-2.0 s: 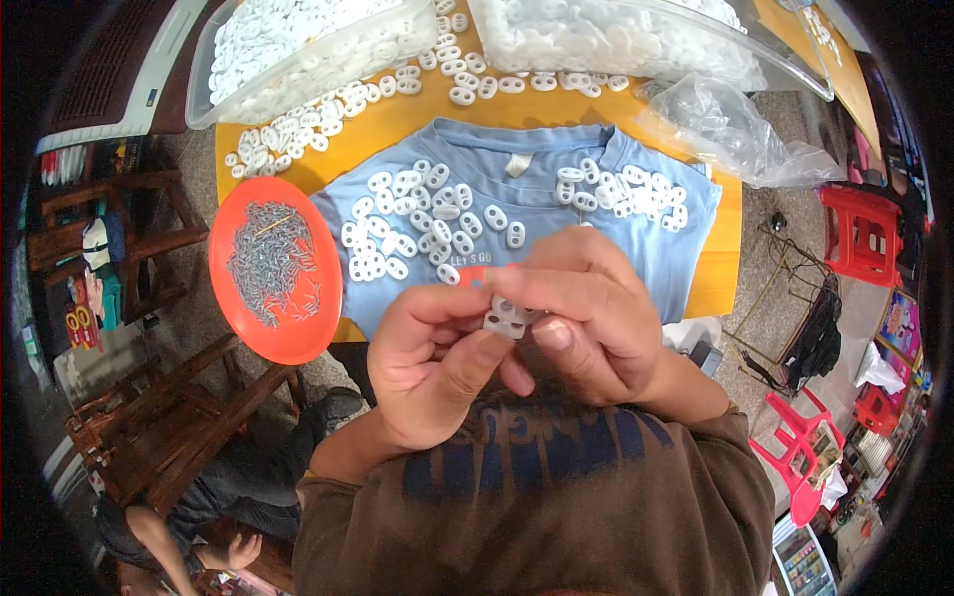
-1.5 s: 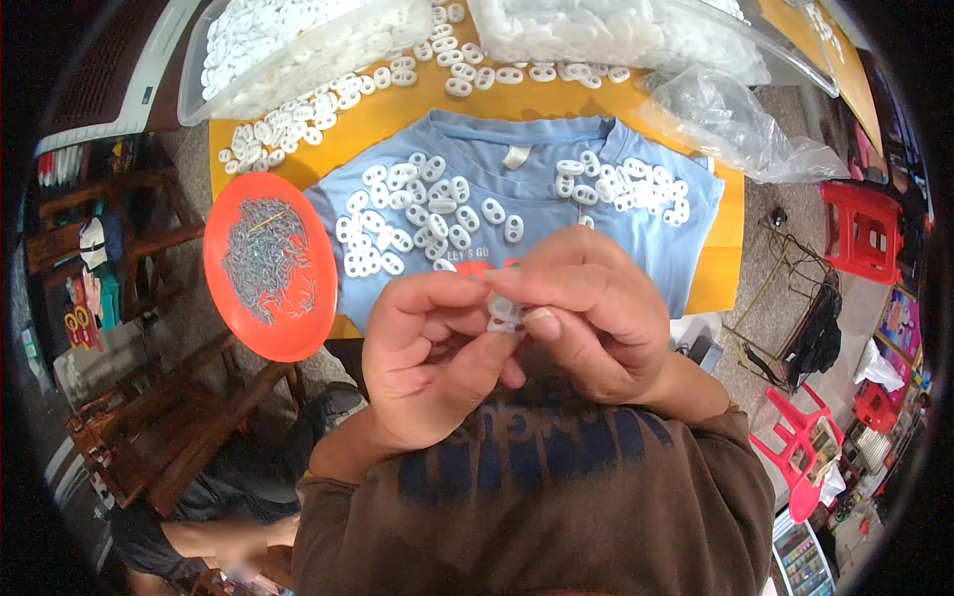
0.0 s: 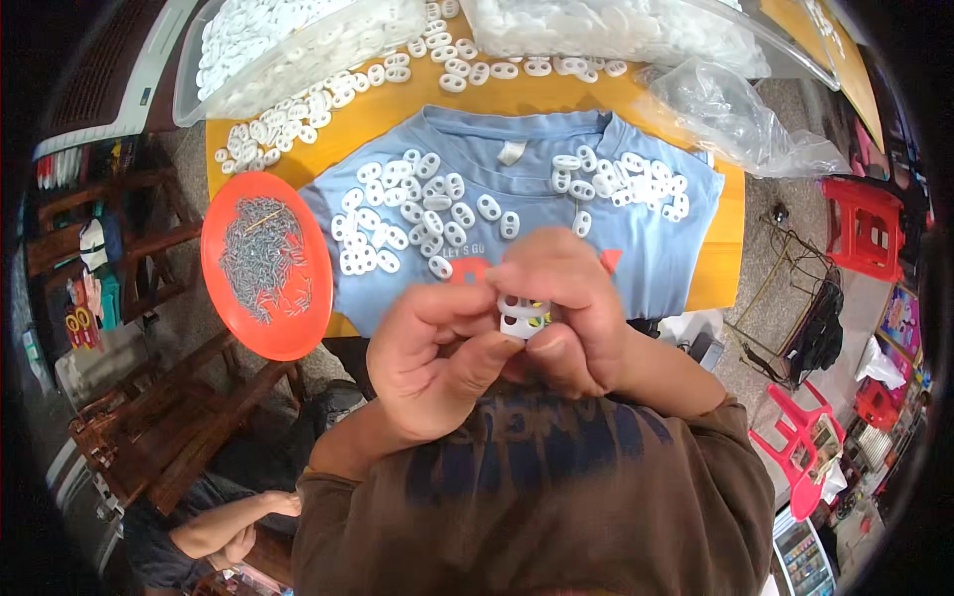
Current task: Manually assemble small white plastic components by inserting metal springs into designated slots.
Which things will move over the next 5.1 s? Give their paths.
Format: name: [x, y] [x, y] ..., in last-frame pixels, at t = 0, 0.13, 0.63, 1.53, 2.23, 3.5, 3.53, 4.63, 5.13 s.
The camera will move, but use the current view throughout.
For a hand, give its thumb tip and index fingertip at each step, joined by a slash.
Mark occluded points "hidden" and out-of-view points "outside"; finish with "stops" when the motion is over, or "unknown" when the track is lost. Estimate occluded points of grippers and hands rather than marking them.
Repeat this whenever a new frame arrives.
white two-hole cord lock: [522, 317] [523, 318] [524, 309] hidden [501, 321] [224, 309] [224, 309] [256, 276] [246, 306]
left hand: [496, 348]/[475, 288] [498, 351]/[480, 296] [496, 338]/[480, 290] [501, 354]/[486, 313] [467, 350]/[455, 299] [241, 326]/[212, 320] [241, 338]/[211, 334] [265, 280]/[248, 270] [248, 291]/[243, 292]
right hand: [525, 353]/[492, 276] [533, 351]/[497, 281] [541, 337]/[500, 275] [526, 354]/[488, 306] [497, 366]/[474, 295] outside outside [551, 313]/[535, 301] [536, 304]/[520, 297]

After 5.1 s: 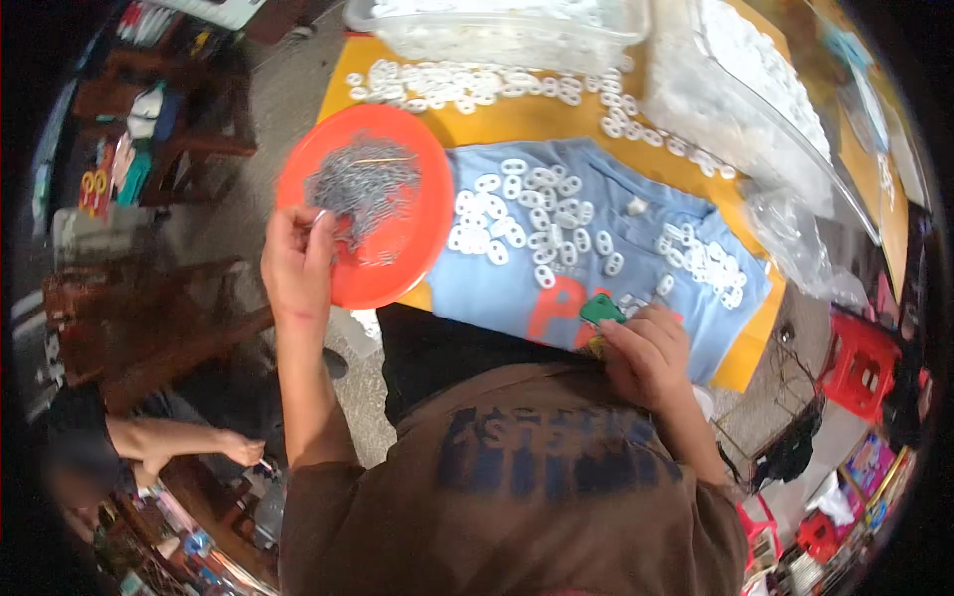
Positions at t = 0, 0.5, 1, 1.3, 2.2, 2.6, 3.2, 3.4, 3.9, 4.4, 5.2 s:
white two-hole cord lock: [329, 232] [312, 263] [293, 306] [285, 315] [577, 363] [600, 360] hidden hidden hidden hidden hidden
left hand: [331, 219]/[323, 218] [297, 271]/[303, 245] [282, 310]/[283, 289] [279, 316]/[278, 307] [537, 365]/[553, 333] [562, 370]/[581, 331] [358, 337]/[356, 329] [347, 329]/[341, 318] [673, 293]/[691, 282] [672, 345]/[696, 332] [572, 392]/[577, 378]
right hand: [608, 338]/[608, 326] [621, 323]/[619, 309] [628, 327]/[625, 309] [613, 336]/[611, 323] [576, 391]/[591, 346] [598, 384]/[608, 339] [593, 379]/[599, 359] [645, 360]/[661, 342] [684, 349]/[700, 335] [687, 346]/[703, 335] [635, 300]/[642, 280]

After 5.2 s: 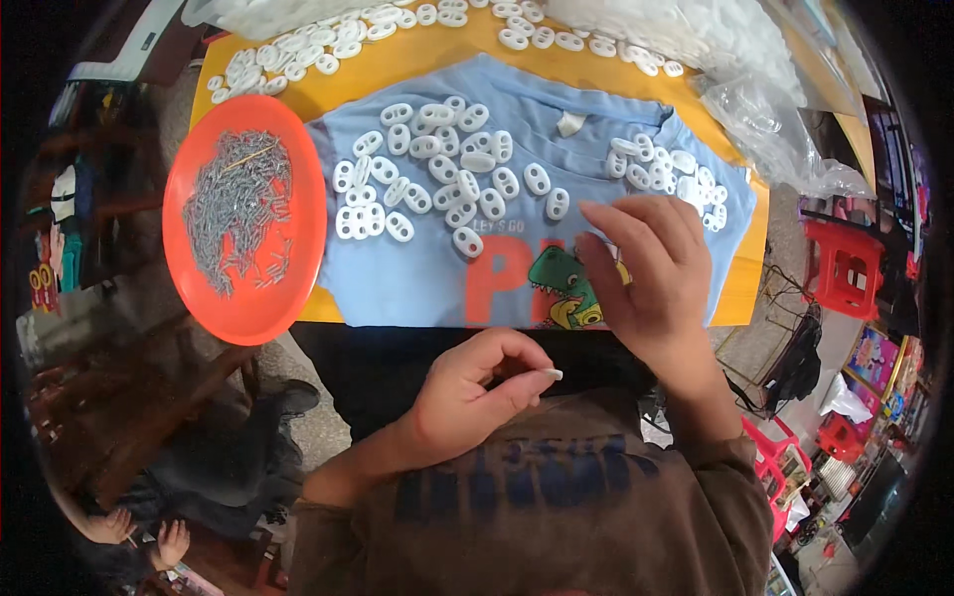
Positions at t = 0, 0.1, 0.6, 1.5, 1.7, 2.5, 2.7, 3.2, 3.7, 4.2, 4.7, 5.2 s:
small white cord lock plunger: [553, 374] [541, 368] [532, 345] [483, 272] [475, 265] [493, 271] [491, 273] [508, 282] hidden hidden hidden hidden
left hand: [543, 379]/[545, 360] [529, 373]/[528, 355] [513, 350]/[531, 316] [472, 279]/[474, 259] [468, 274]/[471, 246] [477, 276]/[487, 256] [476, 279]/[483, 260] [491, 290]/[496, 272] [539, 288]/[545, 263] [551, 327]/[569, 275] [544, 336]/[563, 278] [550, 333]/[567, 297]
right hand: [596, 243]/[598, 213] [609, 245]/[614, 217] [660, 269]/[671, 254] [713, 261]/[729, 247] [715, 259]/[731, 243] [646, 256]/[661, 233] [590, 234]/[598, 204] [579, 223]/[588, 198] [411, 212]/[391, 183] [303, 199]/[304, 189] [296, 196]/[303, 191] [296, 260]/[287, 240]

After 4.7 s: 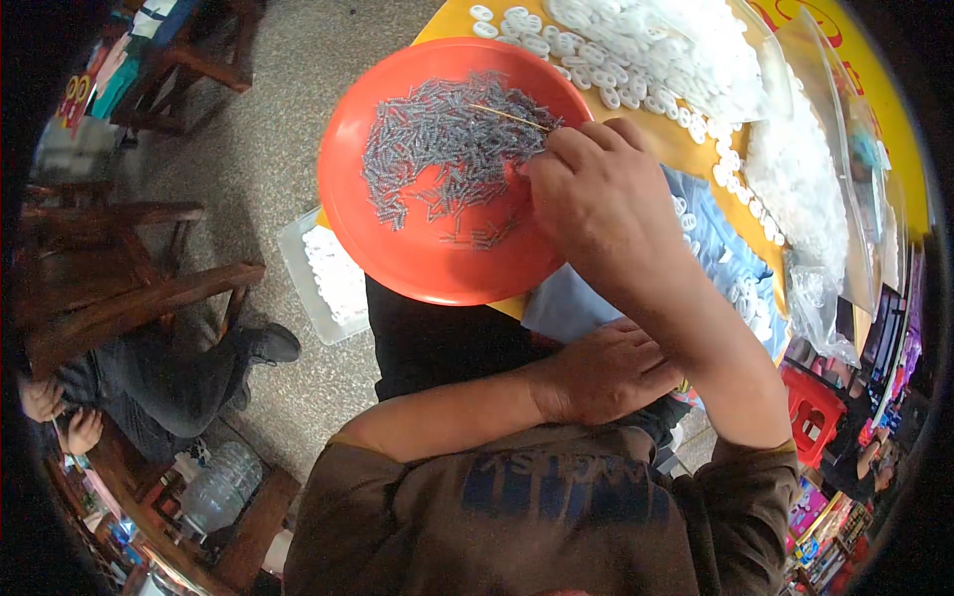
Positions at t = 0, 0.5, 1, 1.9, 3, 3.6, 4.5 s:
small white cord lock plunger: hidden hidden [644, 364] hidden [668, 394] [668, 400] [656, 397]
small metal spring: hidden hidden [696, 374] [673, 403] [673, 396] [670, 398] [666, 401]
left hand: [667, 388]/[696, 354] [670, 387]/[690, 367] [635, 366]/[644, 340] [646, 396]/[660, 390] [658, 400]/[669, 375] [653, 403]/[674, 383] [642, 399]/[664, 381]
right hand: [546, 188]/[550, 188] [577, 257]/[583, 238] [700, 383]/[719, 356] [677, 417]/[676, 400] [678, 403]/[679, 397] [679, 406]/[682, 402] [676, 407]/[679, 407]

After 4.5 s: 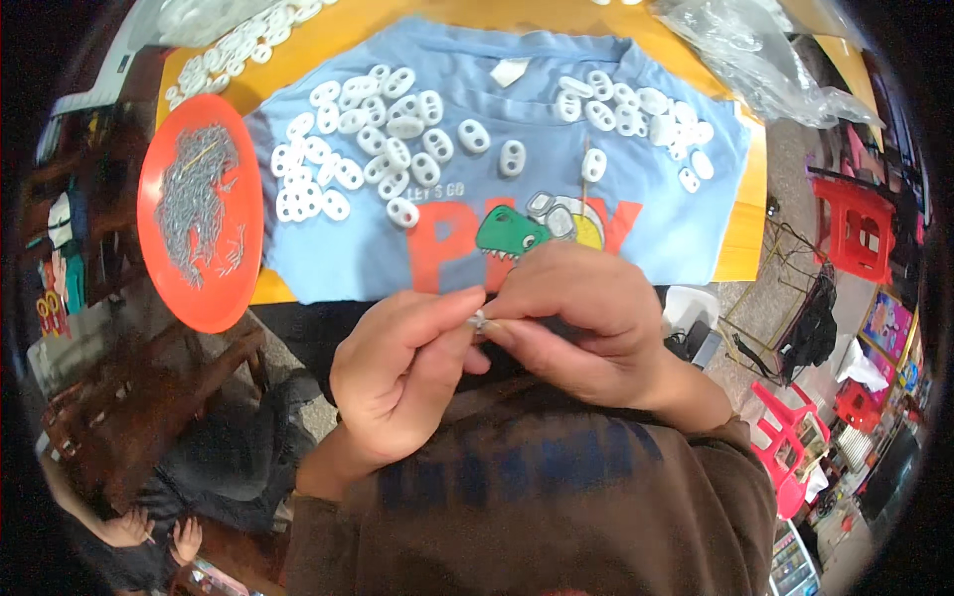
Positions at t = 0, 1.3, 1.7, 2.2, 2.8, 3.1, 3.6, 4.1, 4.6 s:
small white cord lock plunger: [477, 320] [489, 318] [468, 313] [477, 304] [482, 301] [481, 302] [488, 305] [496, 318] [505, 325]
small metal spring: [486, 323] [516, 324] [493, 312] [500, 302] [500, 298] [498, 298] hidden hidden hidden
white oval cord lock shell: [593, 164] [549, 282] [521, 294] [516, 282] [520, 278] [517, 281] [509, 286] [509, 295] [516, 302]
left hand: [458, 331]/[472, 294] [464, 322]/[469, 279] [444, 322]/[442, 285] [461, 314]/[454, 269] [469, 316]/[456, 273] [467, 315]/[454, 273] [476, 329]/[465, 280] [479, 338]/[474, 239] [483, 339]/[481, 253]
right hand: [505, 327]/[504, 326] [575, 290]/[560, 253] [545, 315]/[526, 276] [553, 312]/[536, 269] [527, 315]/[541, 287] [524, 319]/[537, 292] [515, 328]/[530, 300] [533, 326]/[533, 305] [522, 339]/[523, 292]

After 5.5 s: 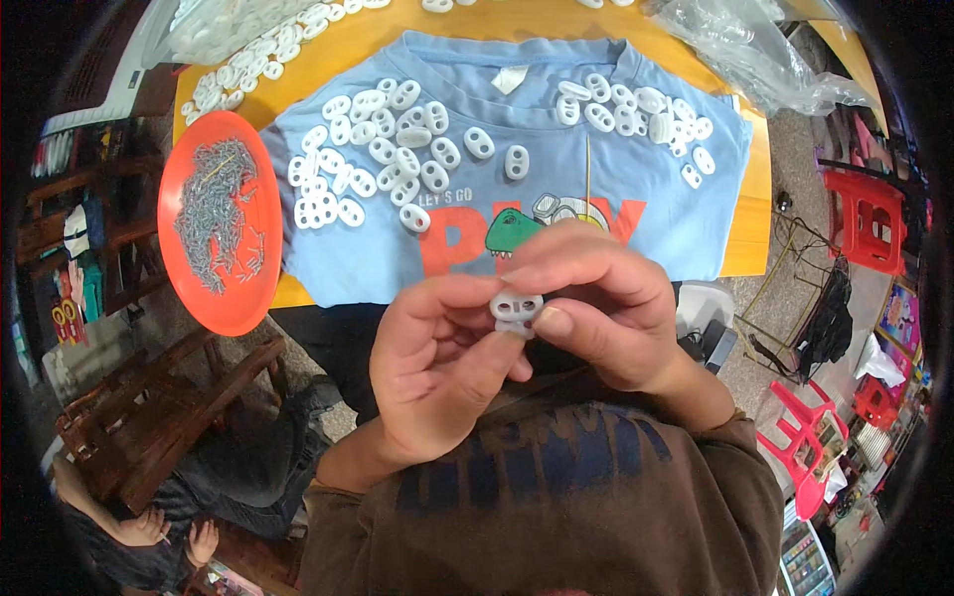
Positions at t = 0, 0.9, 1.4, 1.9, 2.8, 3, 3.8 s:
left hand: [504, 342]/[477, 276] [495, 334]/[463, 277] [504, 342]/[487, 255] [502, 350]/[495, 266] [506, 359]/[488, 295] [509, 365]/[489, 303] [506, 345]/[486, 289]
right hand: [540, 329]/[520, 287] [530, 315]/[527, 292] [538, 315]/[530, 283] [533, 352]/[521, 293] [539, 357]/[512, 296] [544, 359]/[510, 299] [533, 353]/[506, 280]

